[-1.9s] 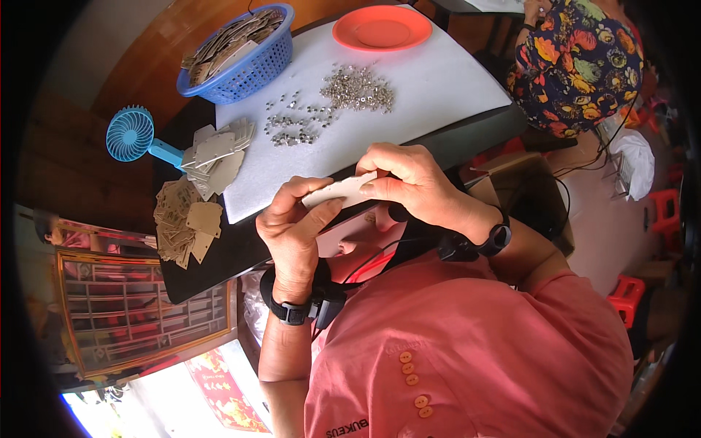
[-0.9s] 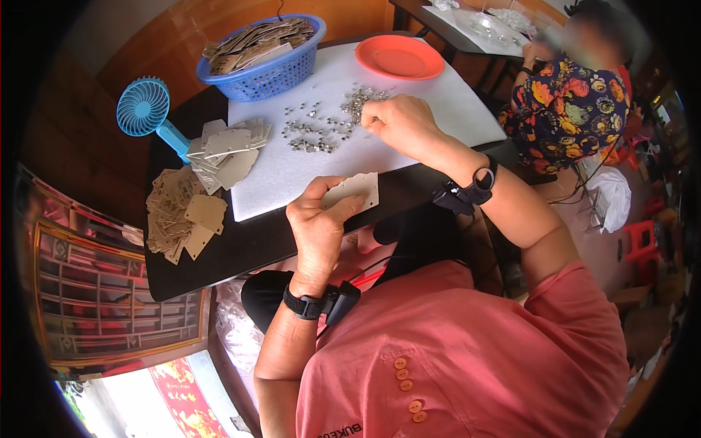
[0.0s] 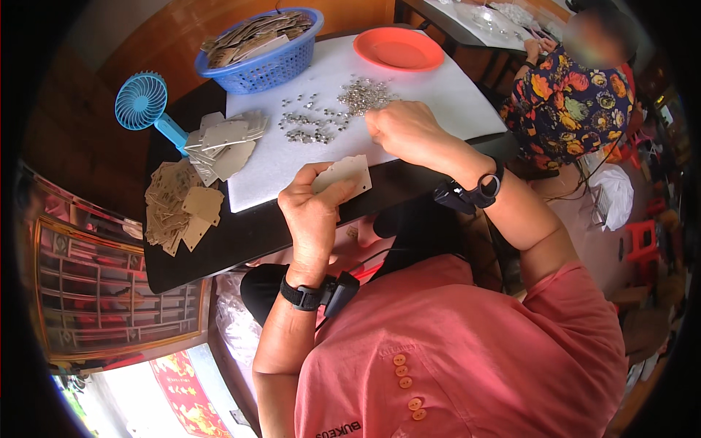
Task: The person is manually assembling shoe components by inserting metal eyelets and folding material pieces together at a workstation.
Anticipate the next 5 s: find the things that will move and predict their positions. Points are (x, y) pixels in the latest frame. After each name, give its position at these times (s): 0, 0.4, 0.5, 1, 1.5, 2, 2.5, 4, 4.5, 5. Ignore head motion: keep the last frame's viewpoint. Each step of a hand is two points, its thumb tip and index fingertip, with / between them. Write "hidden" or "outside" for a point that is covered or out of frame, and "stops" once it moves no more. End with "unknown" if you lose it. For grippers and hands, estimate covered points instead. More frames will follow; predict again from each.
beige and brown scalloped shoe piece: (344, 178) (343, 177) (343, 178) (341, 178) (340, 178) (340, 177) (341, 178) (362, 205) (366, 195) (382, 187)
left hand: (347, 180)/(340, 169) (346, 180)/(339, 170) (345, 181)/(338, 170) (343, 180)/(337, 169) (342, 181)/(336, 170) (343, 180)/(337, 170) (345, 181)/(337, 169) (362, 206)/(364, 192) (377, 202)/(368, 190) (375, 197)/(367, 180)
right hand: (381, 131)/(380, 133) (383, 131)/(384, 130) (386, 132)/(386, 131) (369, 133)/(369, 135) (370, 135)/(370, 137) (373, 135)/(372, 136) (371, 142)/(373, 139) (378, 194)/(384, 177) (387, 175)/(389, 170) (407, 172)/(404, 167)

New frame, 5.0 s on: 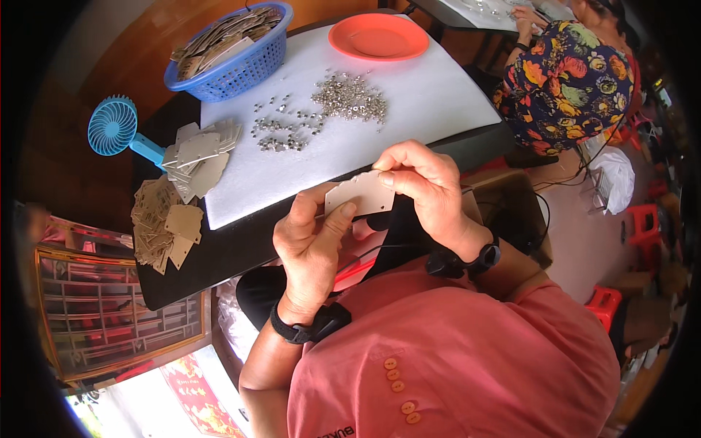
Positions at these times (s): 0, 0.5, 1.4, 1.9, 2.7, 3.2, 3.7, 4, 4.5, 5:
beige and brown scalloped shoe piece: (359, 195) (338, 196) (336, 193) (336, 190) (335, 194) (338, 190) (343, 198) stops
left hand: (352, 207)/(343, 189) (327, 202)/(322, 185) (325, 199)/(318, 182) (325, 195)/(319, 179) (330, 200)/(322, 182) (324, 201)/(318, 190) (327, 200)/(323, 188) (327, 203)/(324, 190) (325, 197)/(323, 185) (325, 197)/(321, 185)
right hand: (387, 176)/(383, 171) (390, 124)/(390, 123) (386, 131)/(386, 130) (347, 160)/(349, 156) (339, 177)/(340, 170) (339, 175)/(337, 171) (394, 115)/(396, 113) (387, 117)/(392, 118) (392, 118)/(392, 118) (397, 132)/(397, 133)

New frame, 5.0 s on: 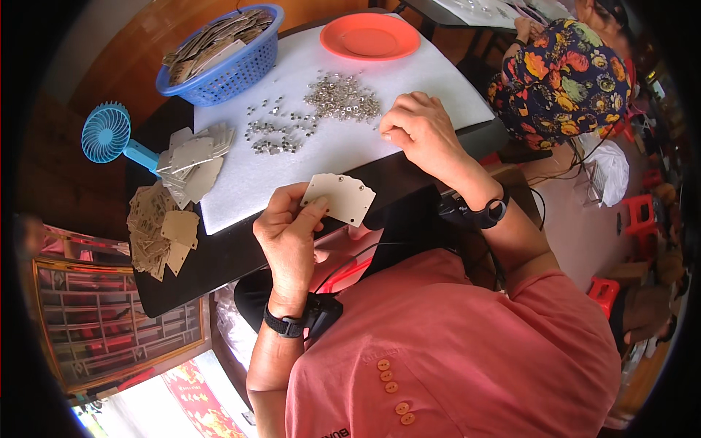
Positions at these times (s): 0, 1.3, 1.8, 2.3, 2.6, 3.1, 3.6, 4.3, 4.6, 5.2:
right hand: (391, 131)/(391, 132) (387, 130)/(385, 129) (389, 126)/(388, 128) (391, 127)/(386, 128) (397, 124)/(394, 124) (393, 127)/(392, 129) (393, 125)/(392, 126) (395, 126)/(393, 125) (330, 170)/(332, 166) (321, 176)/(317, 169)

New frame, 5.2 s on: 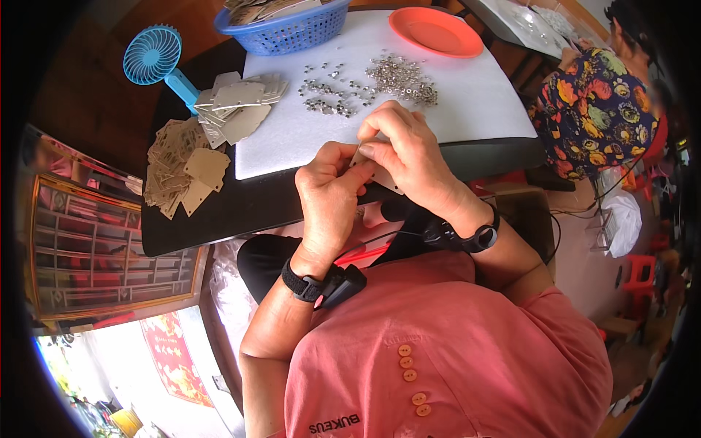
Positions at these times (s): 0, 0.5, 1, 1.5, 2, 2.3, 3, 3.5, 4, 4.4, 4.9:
beige and brown scalloped shoe piece: (376, 172) (384, 172) (369, 149) (352, 173) (358, 171) (358, 171) (368, 171) (369, 171) (386, 177) stops
left hand: (369, 164)/(367, 156) (379, 166)/(373, 157) (354, 162)/(362, 148) (357, 194)/(355, 181) (365, 191)/(367, 174) (366, 190)/(367, 174) (374, 190)/(379, 176) (373, 189)/(374, 178) (389, 195)/(392, 185) (392, 198)/(393, 185) (388, 210)/(396, 188)
right hand: (370, 144)/(370, 136) (378, 144)/(381, 139) (386, 130)/(385, 124) (411, 124)/(411, 120) (378, 105)/(373, 103) (391, 113)/(389, 111) (400, 118)/(400, 115) (397, 118)/(399, 115) (410, 167)/(414, 163) (411, 170)/(416, 168) (413, 173)/(418, 170)

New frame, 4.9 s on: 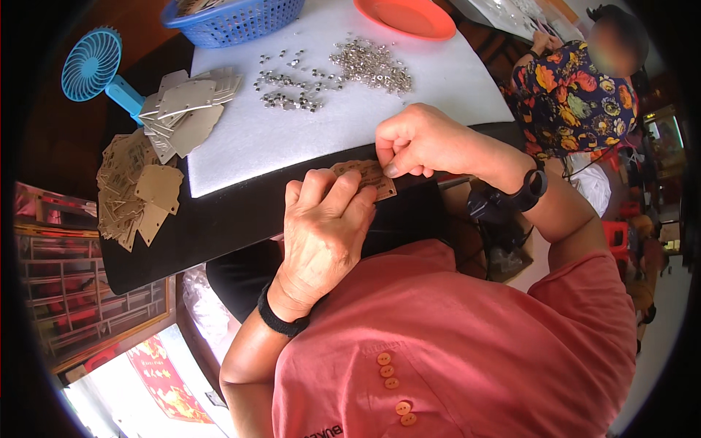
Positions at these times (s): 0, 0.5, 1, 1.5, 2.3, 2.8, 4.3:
left hand: (364, 214)/(373, 190) (367, 209)/(372, 191) (366, 204)/(369, 188) (362, 201)/(362, 188) (358, 208)/(360, 193) (359, 214)/(363, 193) (356, 201)/(359, 190)
right hand: (389, 171)/(394, 166) (378, 144)/(379, 144) (359, 87)/(357, 88) (354, 87)/(356, 87) (368, 158)/(374, 156) (368, 158)/(376, 157) (338, 93)/(341, 91)

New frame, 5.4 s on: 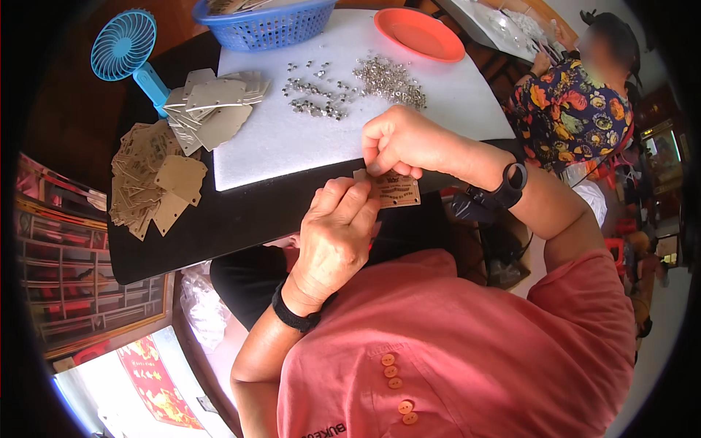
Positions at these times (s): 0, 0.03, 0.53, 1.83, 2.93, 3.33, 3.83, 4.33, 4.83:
beige and brown scalloped shoe piece: (387, 188) (387, 189) (387, 188) (306, 143) hidden hidden hidden hidden hidden
beige shoe piece with backing: hidden hidden hidden hidden (220, 92) (219, 91) (275, 145) (240, 147) (236, 150)
left hand: (370, 215)/(376, 203) (369, 215)/(376, 203) (365, 215)/(372, 203) (301, 187)/(286, 153) (191, 123)/(188, 95) (211, 120)/(227, 80) (295, 156)/(269, 112) (261, 160)/(223, 115) (252, 167)/(223, 128)
right hand: (373, 170)/(378, 166) (373, 170)/(378, 166) (392, 140)/(397, 139) (414, 133)/(413, 130) (417, 155)/(424, 152) (415, 156)/(423, 152) (341, 145)/(344, 126) (260, 143)/(258, 117) (246, 147)/(242, 120)

